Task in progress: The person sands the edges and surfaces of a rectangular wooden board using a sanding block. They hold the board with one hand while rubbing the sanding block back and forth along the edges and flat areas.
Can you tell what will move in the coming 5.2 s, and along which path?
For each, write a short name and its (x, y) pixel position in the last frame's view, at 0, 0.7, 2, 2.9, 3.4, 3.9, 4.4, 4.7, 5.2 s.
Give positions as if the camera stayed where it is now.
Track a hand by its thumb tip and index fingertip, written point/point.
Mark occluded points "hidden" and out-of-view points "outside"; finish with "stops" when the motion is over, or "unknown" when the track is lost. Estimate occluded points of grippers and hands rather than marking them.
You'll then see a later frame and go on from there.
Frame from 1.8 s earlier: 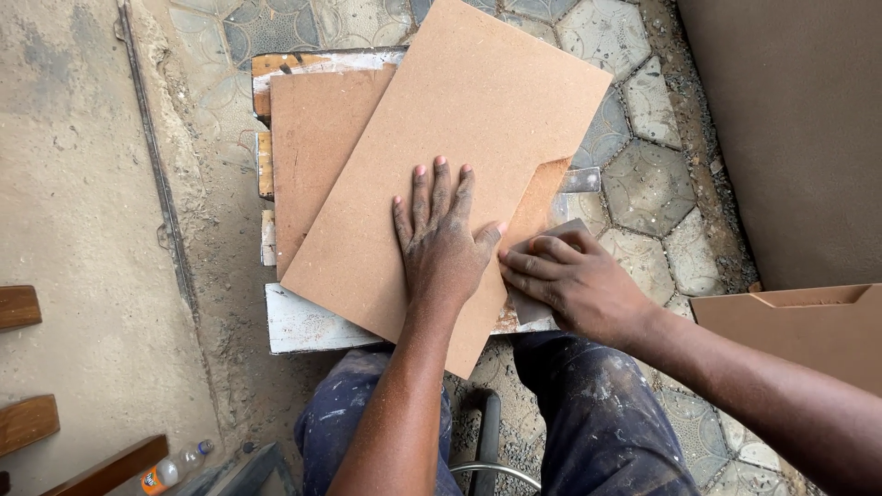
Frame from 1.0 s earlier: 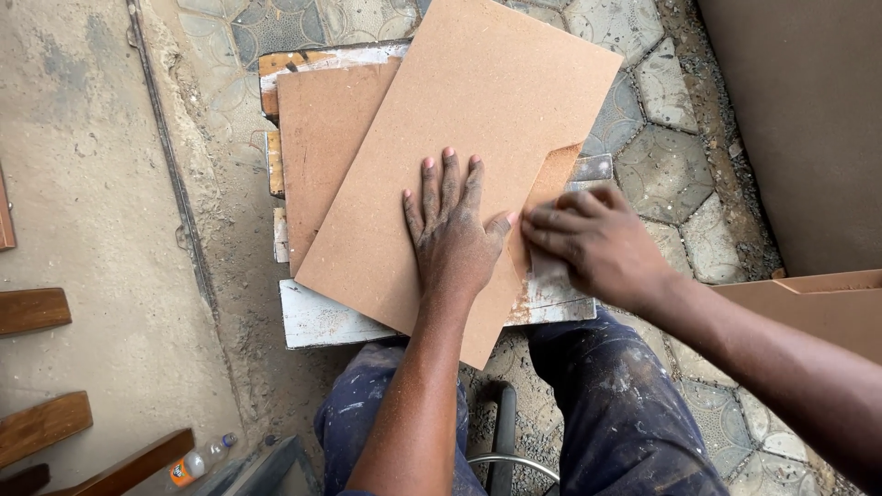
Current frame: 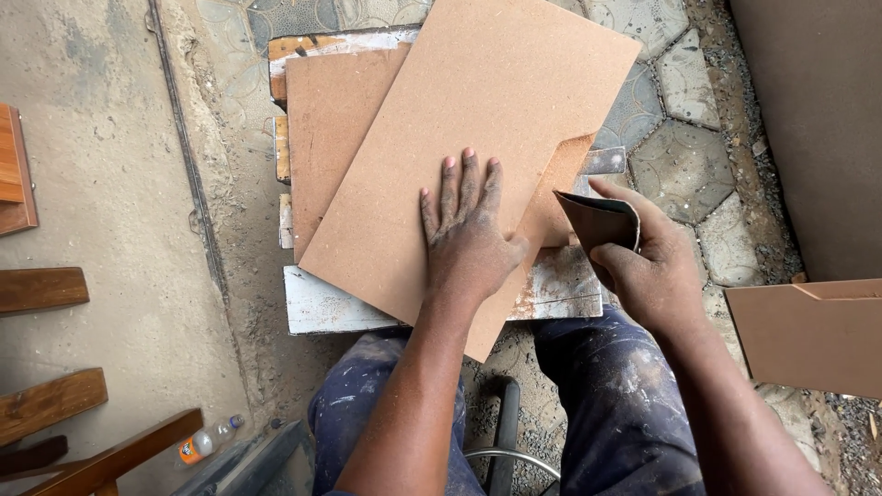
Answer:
tan wooden board with a notched edge: (470, 156) (477, 156) (473, 156) (464, 159) (449, 161) stops
folded dark sandpaper with teal backing: (601, 227) (587, 245) (568, 267) (600, 183) (594, 204) (589, 217) (591, 205) (591, 206) (576, 215)
left hand: (516, 239)/(495, 163) (507, 215)/(504, 164) (517, 210)/(509, 156) (516, 244)/(516, 164) (484, 249)/(503, 178) (488, 212)/(488, 159) stops
right hand: (602, 259)/(593, 189) (583, 224)/(619, 183) (526, 255)/(586, 214) (560, 153)/(639, 148) (588, 191)/(625, 159) (568, 246)/(538, 200) (579, 234)/(537, 195) (575, 225)/(528, 199) (553, 230)/(523, 217)

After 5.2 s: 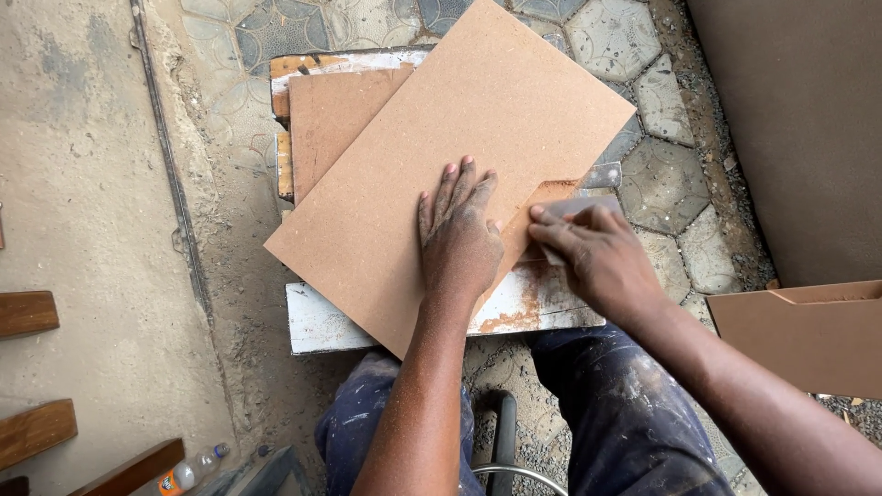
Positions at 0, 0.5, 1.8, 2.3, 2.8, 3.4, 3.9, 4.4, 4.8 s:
folded dark sandpaper with teal backing: (579, 227) (555, 244) (585, 212) (558, 242) (549, 260) (553, 252) (594, 205) (564, 233) (589, 218)
right hand: (557, 242)/(526, 230) (541, 271)/(511, 266) (558, 232)/(544, 231) (543, 272)/(518, 271) (521, 292)/(501, 289) (520, 290)/(511, 290) (567, 220)/(555, 215) (551, 263)/(526, 265) (553, 233)/(544, 235)

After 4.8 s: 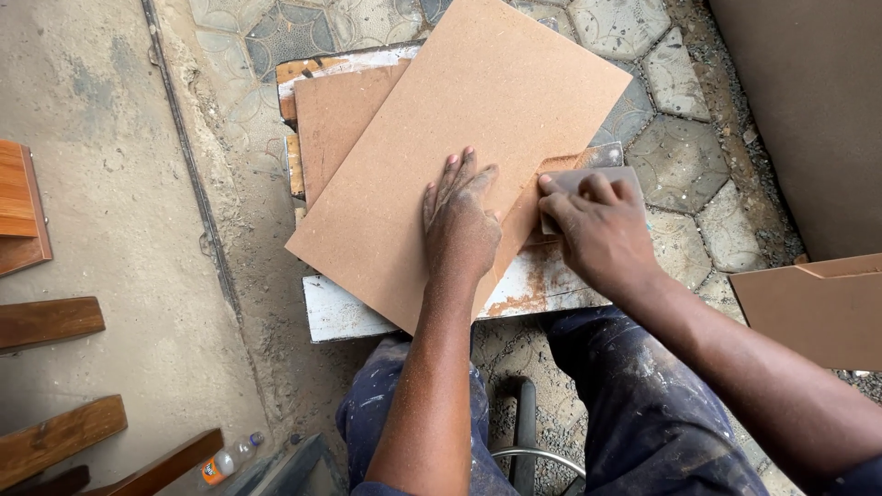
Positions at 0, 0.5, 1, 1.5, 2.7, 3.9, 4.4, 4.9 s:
folded dark sandpaper with teal backing: (590, 198) (550, 258) (515, 273) (559, 197) (538, 275) (533, 256) (540, 250) (507, 306)
left hand: (494, 212)/(493, 169) (485, 234)/(465, 166) (453, 207)/(423, 168) (469, 232)/(424, 169) (490, 241)/(425, 168) (508, 232)/(509, 216) (503, 232)/(499, 223) (471, 231)/(415, 169)
right hand: (554, 215)/(546, 217) (529, 287)/(519, 277) (506, 302)/(458, 274) (534, 224)/(516, 181) (509, 255)/(562, 234) (516, 333)/(534, 223) (537, 277)/(537, 243) (480, 315)/(498, 257)

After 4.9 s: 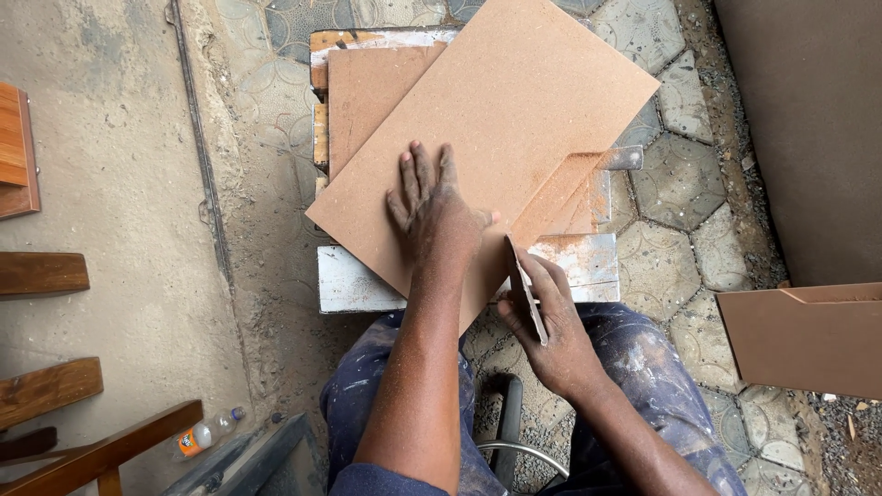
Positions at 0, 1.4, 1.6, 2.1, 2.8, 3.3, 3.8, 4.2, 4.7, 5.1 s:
tan wooden board with a notched edge: (482, 149) (489, 144) (491, 144) (494, 143) (492, 144) (492, 143) (490, 148) (504, 150) (515, 149) (512, 150)
folded dark sandpaper with teal backing: (525, 288) (552, 278) (559, 265) (558, 259) (557, 262) (552, 271) (595, 288) (618, 267) (623, 261) (574, 269)
left hand: (492, 214)/(443, 147) (507, 214)/(435, 144) (508, 215)/(437, 143) (508, 214)/(438, 142) (503, 207)/(444, 145) (505, 206)/(445, 146) (499, 220)/(445, 153) (516, 271)/(472, 212) (503, 290)/(488, 216) (501, 246)/(457, 201)
right hand: (499, 294)/(519, 240) (529, 300)/(515, 318) (536, 279)/(526, 293) (537, 278)/(538, 284) (535, 282)/(536, 288) (534, 291)/(529, 297) (589, 307)/(581, 308) (611, 290)/(602, 288) (618, 281)/(598, 275) (571, 281)/(536, 281)

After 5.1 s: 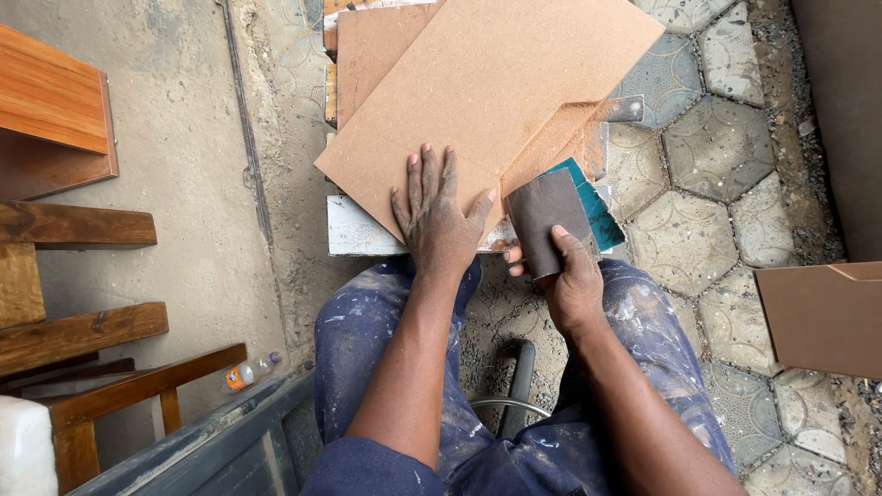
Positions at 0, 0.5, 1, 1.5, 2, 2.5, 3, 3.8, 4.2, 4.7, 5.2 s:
folded dark sandpaper with teal backing: (558, 218) (547, 235) (546, 219) (547, 219) (559, 223) (532, 232) (543, 234) (525, 229) (514, 246) (525, 241) (518, 242)
left hand: (490, 196)/(450, 154) (495, 190)/(450, 149) (494, 190)/(450, 149) (495, 189)/(452, 149) (527, 197)/(502, 183) (563, 209)/(510, 170) (570, 209)/(562, 187) (531, 203)/(522, 194) (514, 200)/(505, 196) (488, 199)/(434, 149) (490, 175)/(398, 143)
right hand: (554, 229)/(522, 230) (529, 237)/(515, 246) (518, 220)/(501, 242) (519, 222)/(507, 240) (528, 227)/(535, 213) (504, 274)/(526, 214) (538, 236)/(537, 232) (503, 237)/(515, 222) (498, 228)/(504, 232) (518, 218)/(526, 213) (517, 212)/(519, 206)

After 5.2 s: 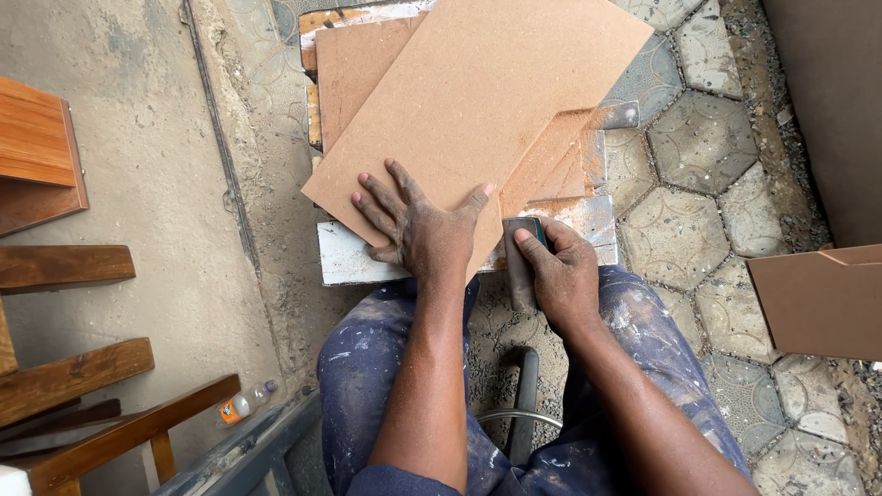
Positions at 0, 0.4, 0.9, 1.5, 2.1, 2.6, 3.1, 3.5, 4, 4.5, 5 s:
folded dark sandpaper with teal backing: (524, 259) (523, 240) (522, 233) (522, 235) (519, 237) (515, 226) (513, 229) (552, 235) (556, 230) (568, 231) (575, 227)
left hand: (490, 192)/(392, 164) (494, 191)/(397, 161) (494, 191)/(399, 160) (495, 192)/(402, 162) (495, 191)/(404, 160) (488, 189)/(409, 161) (488, 187)/(409, 159) (501, 202)/(420, 172) (509, 234)/(442, 178) (509, 195)/(465, 148) (513, 165)/(469, 132)
right hand: (521, 229)/(522, 222) (516, 210)/(517, 203) (513, 203)/(514, 195) (512, 203)/(512, 195) (509, 204)/(509, 198) (502, 196)/(497, 189) (503, 215)/(500, 208) (537, 217)/(547, 203) (541, 200)/(552, 184) (558, 202)/(563, 180) (556, 218)/(589, 186)

